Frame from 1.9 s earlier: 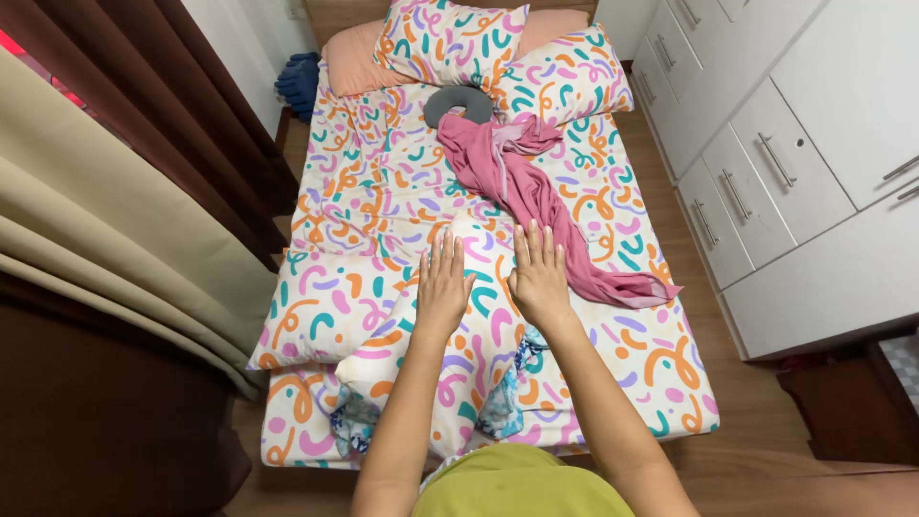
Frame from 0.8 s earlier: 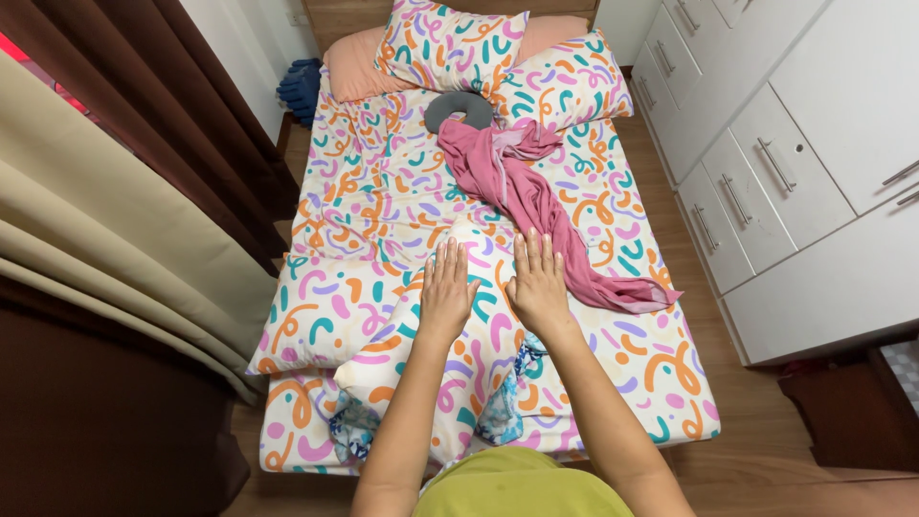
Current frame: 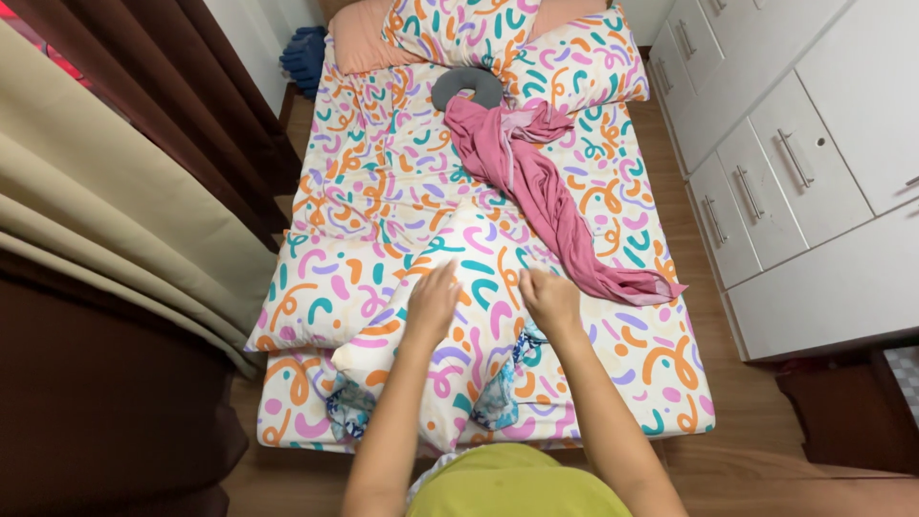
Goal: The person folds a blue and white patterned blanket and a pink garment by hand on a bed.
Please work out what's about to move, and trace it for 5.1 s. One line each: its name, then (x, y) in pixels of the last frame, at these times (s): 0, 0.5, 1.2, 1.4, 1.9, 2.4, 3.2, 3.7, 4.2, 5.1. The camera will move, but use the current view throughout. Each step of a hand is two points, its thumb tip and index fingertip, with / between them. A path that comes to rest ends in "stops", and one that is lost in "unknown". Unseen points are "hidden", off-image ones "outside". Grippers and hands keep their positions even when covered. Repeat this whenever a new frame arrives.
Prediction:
white pillow with colorful squiggles: (459, 325) (459, 325) (504, 342) (519, 342) (621, 326) (633, 324) (645, 326) stops
white pillow with colorful squiggles: (330, 290) (330, 290) (330, 290) (330, 290) (330, 290) (330, 290) (330, 290) (330, 290) (353, 275) (457, 357)
left hand: (459, 287)/(452, 262) (384, 357)/(355, 333) (500, 352)/(506, 327) (514, 356)/(526, 330) (557, 361)/(556, 339) (572, 413)/(556, 380) (504, 386)/(491, 376) (412, 361)/(413, 359) (387, 344)/(393, 347) (416, 362)/(422, 350)
right hand: (521, 272)/(528, 284) (516, 327)/(522, 341) (518, 352)/(497, 366) (539, 355)/(517, 364) (687, 340)/(687, 340) (706, 326)/(742, 320) (527, 329)/(523, 337) (455, 311)/(461, 327) (424, 307)/(425, 318) (501, 331)/(494, 358)

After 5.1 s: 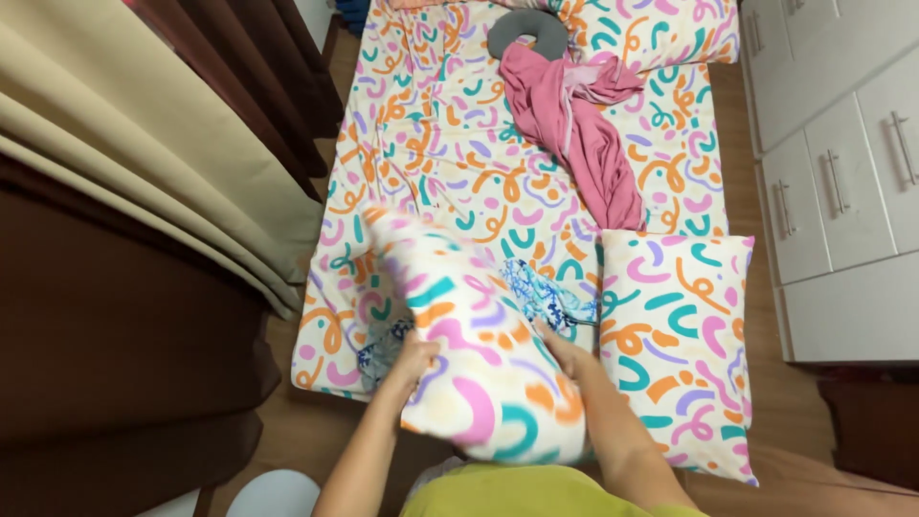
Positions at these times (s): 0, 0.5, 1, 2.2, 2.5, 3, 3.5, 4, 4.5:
white pillow with colorful squiggles: (481, 345) (589, 314) (678, 337) (674, 358) stops
blue and white patterned blanket: (531, 294) (531, 294) (531, 294) (531, 294) (475, 330) (489, 319) (498, 313) (504, 335) (497, 337)
left hand: (439, 347)/(446, 335) (525, 341)/(537, 322) (596, 380)/(594, 350) (496, 340)/(494, 331) (494, 347)/(492, 334) (507, 286)/(500, 270) (516, 199)/(505, 189) (536, 240)/(541, 230) (520, 247)/(528, 231)
right hand: (530, 323)/(519, 348) (674, 333)/(681, 335) (777, 369)/(811, 372) (519, 350)/(524, 358) (509, 349)/(512, 359) (542, 254)/(527, 253) (565, 236)/(559, 233) (565, 222)/(562, 223) (566, 231)/(560, 230)

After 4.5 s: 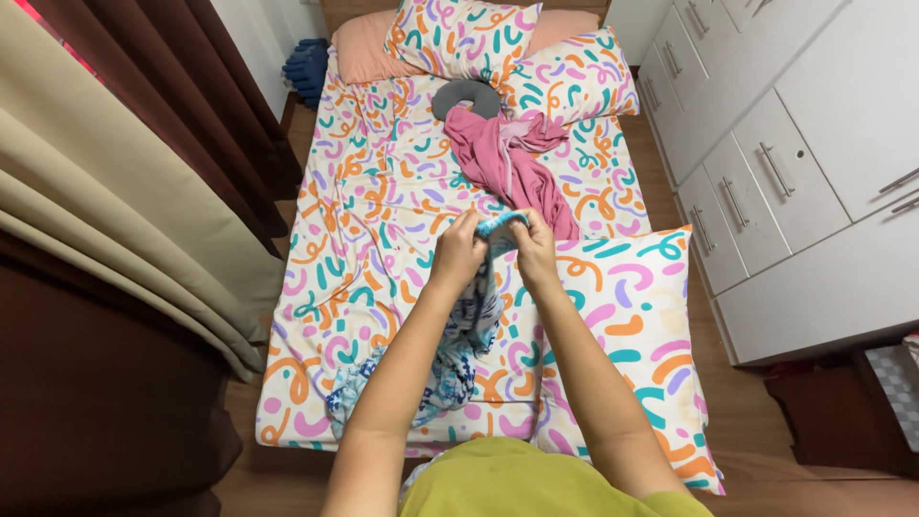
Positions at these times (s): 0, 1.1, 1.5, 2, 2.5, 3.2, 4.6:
blue and white patterned blanket: (467, 319) (474, 278) (456, 212) (462, 276) (456, 306) (463, 289) (513, 284)
left hand: (477, 237)/(482, 223) (357, 280)/(355, 265) (219, 117)/(233, 114) (268, 290)/(264, 285) (458, 253)/(458, 237) (465, 227)/(457, 204) (466, 303)/(465, 286)
right hand: (513, 221)/(508, 221) (808, 195)/(797, 193) (877, 168)/(865, 161) (914, 206)/(898, 197) (524, 225)/(517, 217) (511, 259)/(515, 222) (656, 176)/(658, 168)

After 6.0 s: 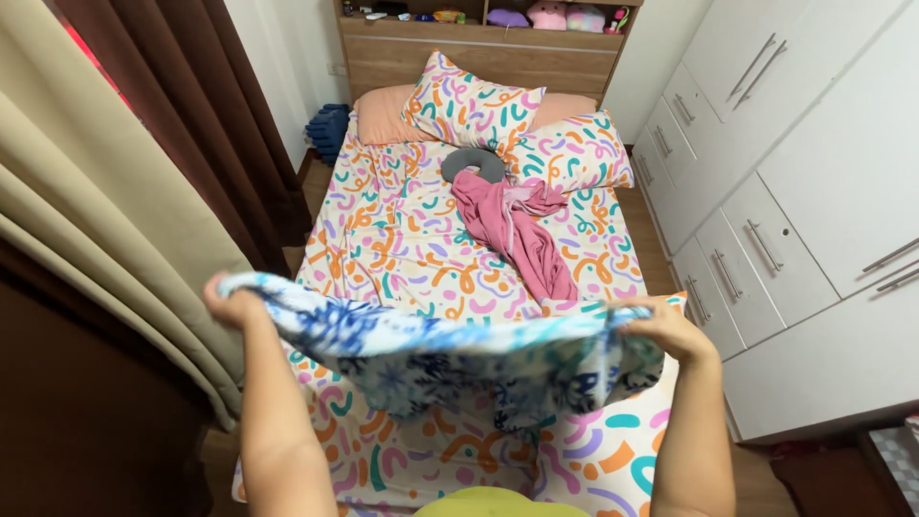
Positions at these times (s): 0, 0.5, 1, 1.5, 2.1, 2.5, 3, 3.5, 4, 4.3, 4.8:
blue and white patterned blanket: (452, 356) (483, 359) (499, 357) (497, 352) (492, 359) (497, 347) (489, 365) (495, 367) (495, 366) (500, 359) (513, 325)
left hand: (234, 282)/(225, 272) (490, 269)/(498, 237) (494, 269)/(512, 272) (498, 266)/(504, 267) (513, 280)/(512, 253) (484, 284)/(489, 273) (506, 276)/(499, 279) (505, 283)/(514, 274) (503, 305)/(514, 281) (507, 300)/(499, 286) (318, 341)/(316, 329)
right hand: (622, 328)/(616, 309) (529, 285)/(525, 285) (531, 278)/(535, 267) (532, 299)/(535, 292) (521, 295)/(526, 286) (548, 282)/(554, 274) (506, 310)/(507, 300) (516, 287)/(516, 277) (519, 278)/(525, 276) (532, 265)/(538, 265) (734, 227)/(736, 235)

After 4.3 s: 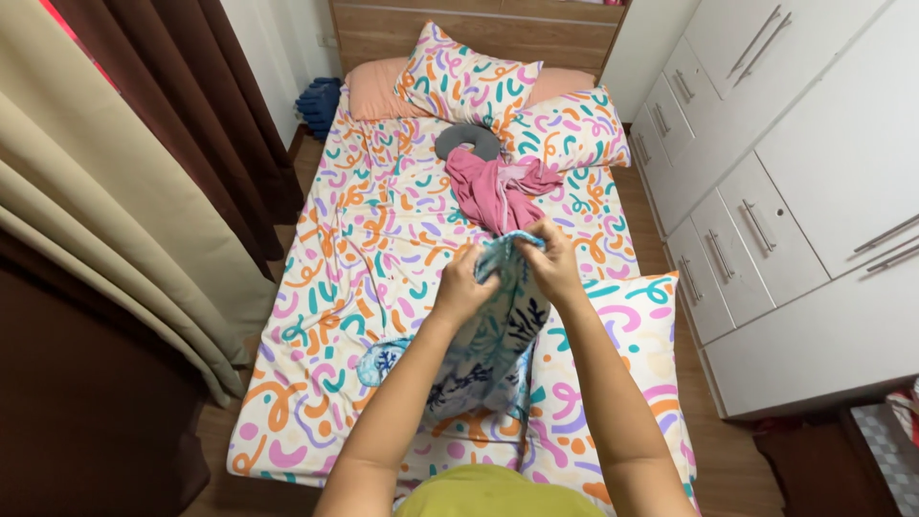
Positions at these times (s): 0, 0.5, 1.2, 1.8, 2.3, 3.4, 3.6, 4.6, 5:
blue and white patterned blanket: (485, 333) (500, 300) (469, 323) (478, 368) (497, 359) (492, 363) stops
left hand: (494, 274)/(485, 260) (307, 317)/(305, 304) (209, 284)/(213, 277) (489, 308)/(491, 277) (553, 296)/(555, 289) (562, 295)/(551, 284) (559, 304)/(549, 292) (556, 285)/(563, 280) (564, 294)/(567, 286)
right hand: (518, 239)/(524, 239) (723, 200)/(725, 209) (654, 268)/(658, 269) (556, 292)/(559, 292) (599, 280)/(575, 267) (575, 273)/(579, 274) (568, 282)/(569, 281) (562, 295)/(567, 291) (578, 289)/(583, 290)

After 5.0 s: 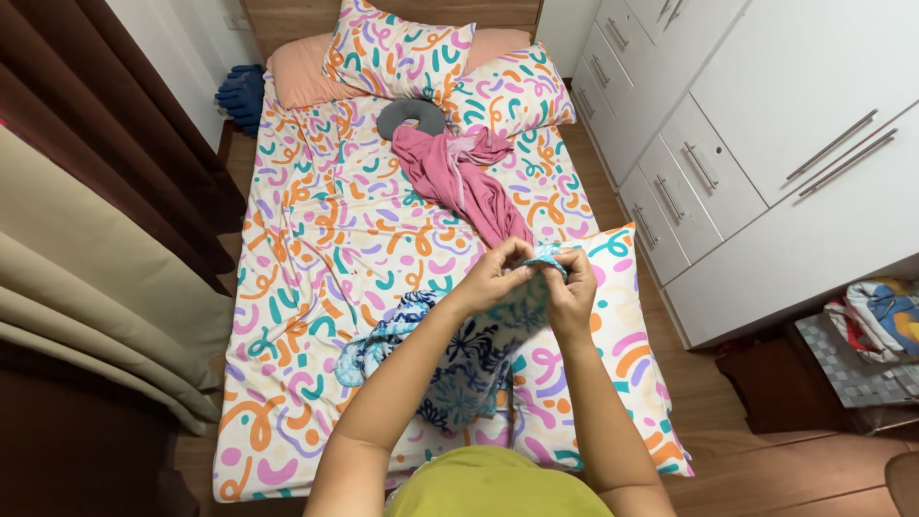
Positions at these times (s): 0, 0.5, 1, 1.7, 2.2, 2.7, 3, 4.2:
blue and white patterned blanket: (471, 356) (490, 353) (526, 347) (536, 335) (538, 316) (536, 329) (558, 321) (552, 337)
left hand: (533, 271)/(534, 262) (557, 283)/(552, 267) (566, 297)/(543, 313) (533, 301)/(542, 290) (465, 284)/(472, 280) (448, 385)/(455, 379) (565, 270)/(564, 246) (611, 290)/(623, 275)
right hand: (545, 264)/(551, 263) (584, 260)/(589, 258) (650, 260)/(657, 260) (682, 233)/(689, 234) (699, 199)/(706, 204) (721, 185)/(730, 186) (677, 198)/(686, 197) (647, 244)/(656, 241)

